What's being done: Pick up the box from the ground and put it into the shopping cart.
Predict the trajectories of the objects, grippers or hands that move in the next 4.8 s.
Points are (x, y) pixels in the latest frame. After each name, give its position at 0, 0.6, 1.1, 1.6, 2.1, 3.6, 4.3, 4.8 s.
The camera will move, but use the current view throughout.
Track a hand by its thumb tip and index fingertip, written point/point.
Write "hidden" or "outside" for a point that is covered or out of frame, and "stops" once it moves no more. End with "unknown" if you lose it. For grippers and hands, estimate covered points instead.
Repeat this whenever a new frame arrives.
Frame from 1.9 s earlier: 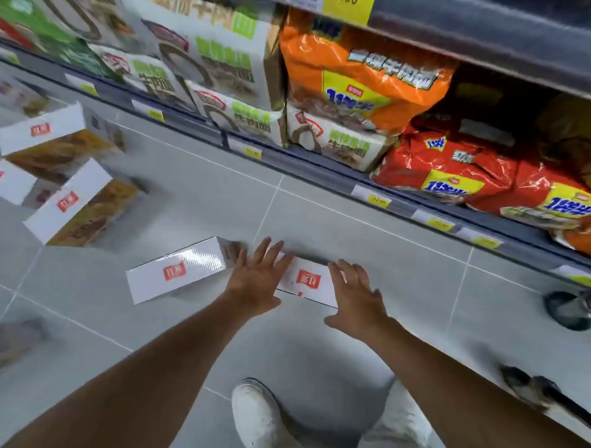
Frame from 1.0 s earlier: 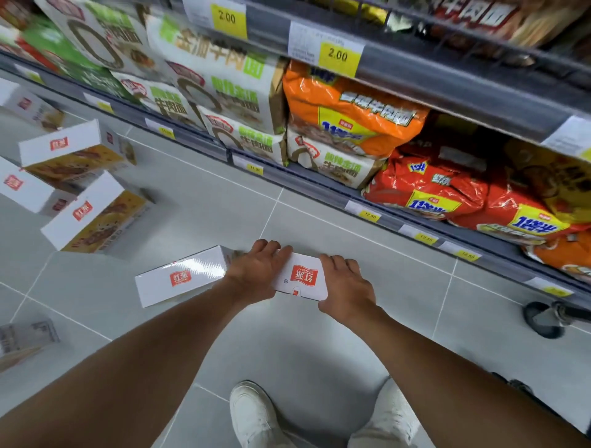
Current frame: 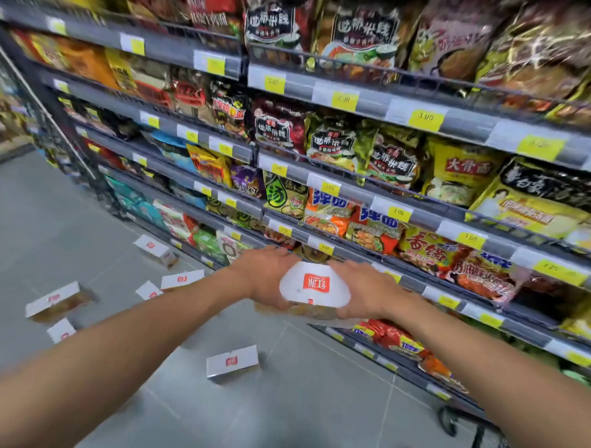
white and yellow box with red logo: (313, 290) (344, 275) (493, 327) outside outside outside stops
left hand: (291, 306)/(298, 261) (315, 286)/(337, 243) (466, 322)/(503, 290) outside outside (579, 431)/outside outside outside
right hand: (326, 316)/(325, 268) (369, 307)/(371, 240) (532, 377)/(545, 305) outside outside outside outside outside

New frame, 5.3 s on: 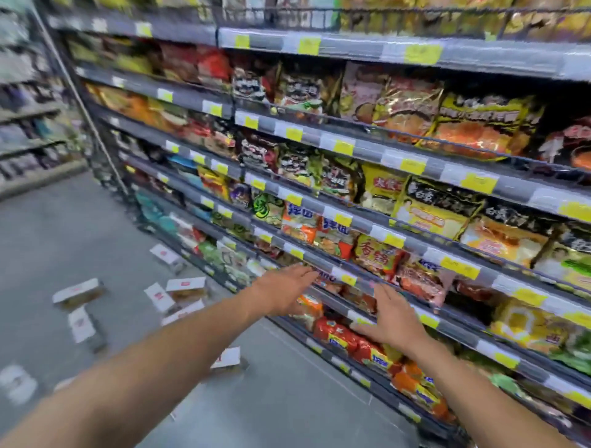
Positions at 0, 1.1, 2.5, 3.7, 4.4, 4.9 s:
white and yellow box with red logo: (226, 361) (226, 361) (226, 361) (214, 356) (181, 289) (177, 265)
left hand: (307, 308)/(317, 268) (122, 314)/(127, 277) (184, 336)/(186, 313) (192, 360)/(199, 340) (147, 292)/(155, 269) (129, 266)/(144, 244)
right hand: (345, 321)/(371, 278) (178, 313)/(199, 273) (205, 336)/(215, 312) (218, 355)/(219, 339) (182, 287)/(186, 270) (167, 268)/(172, 245)

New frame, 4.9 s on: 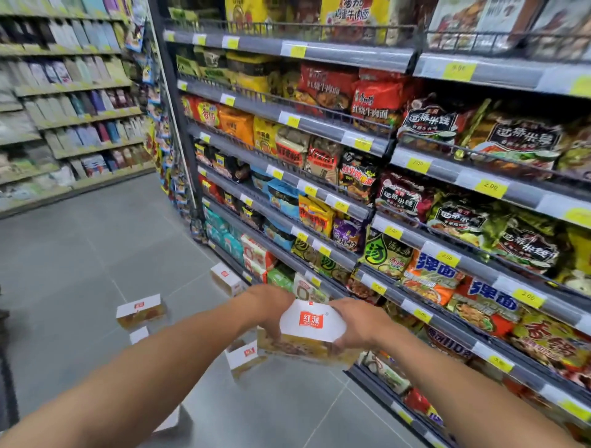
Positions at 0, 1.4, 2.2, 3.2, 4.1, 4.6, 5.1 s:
white and yellow box with red logo: (310, 328) outside outside outside outside stops
left hand: (277, 337)/(286, 304) outside outside outside outside outside outside
right hand: (330, 350)/(323, 311) outside outside outside outside outside outside

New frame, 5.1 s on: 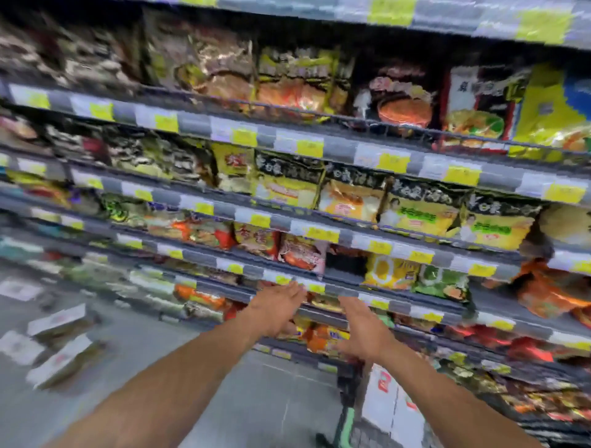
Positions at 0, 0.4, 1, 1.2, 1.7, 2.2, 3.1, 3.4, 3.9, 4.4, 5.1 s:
white and yellow box with red logo: (63, 362) (63, 362) (63, 362) (63, 362) (63, 362) (63, 362) (61, 360) (64, 361) (38, 347) outside outside
left hand: (297, 322)/(304, 281) (68, 368)/(63, 318) outside outside outside outside (49, 376)/(40, 360) (49, 375)/(42, 362) (21, 361)/(14, 348) outside outside
right hand: (323, 341)/(339, 291) (121, 348)/(141, 287) outside/(7, 286) outside outside outside (73, 357)/(60, 342) (68, 360)/(62, 346) (41, 346)/(35, 332) outside outside

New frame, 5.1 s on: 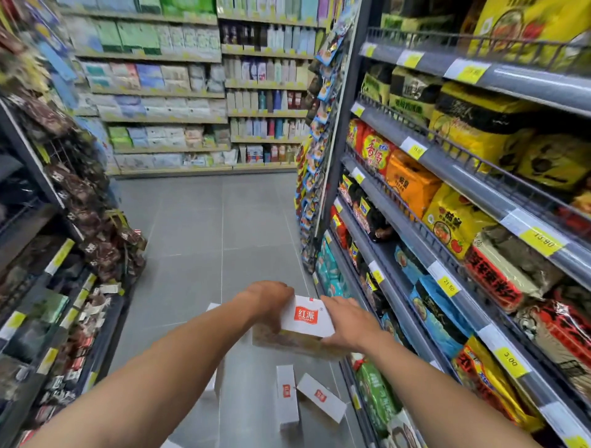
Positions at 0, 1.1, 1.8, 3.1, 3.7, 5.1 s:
white and yellow box with red logo: (305, 322) (415, 416) hidden hidden hidden hidden
left hand: (279, 328)/(290, 296) (379, 398)/(406, 373) unknown
right hand: (319, 340)/(320, 303) outside/(457, 404) unknown

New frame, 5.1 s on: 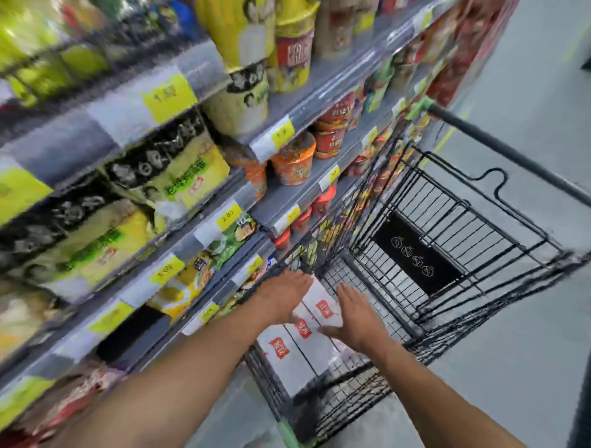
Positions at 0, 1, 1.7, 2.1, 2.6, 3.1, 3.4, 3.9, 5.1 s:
left hand: (302, 317)/(312, 272) outside unknown
right hand: (316, 325)/(338, 279) outside/(180, 419) unknown

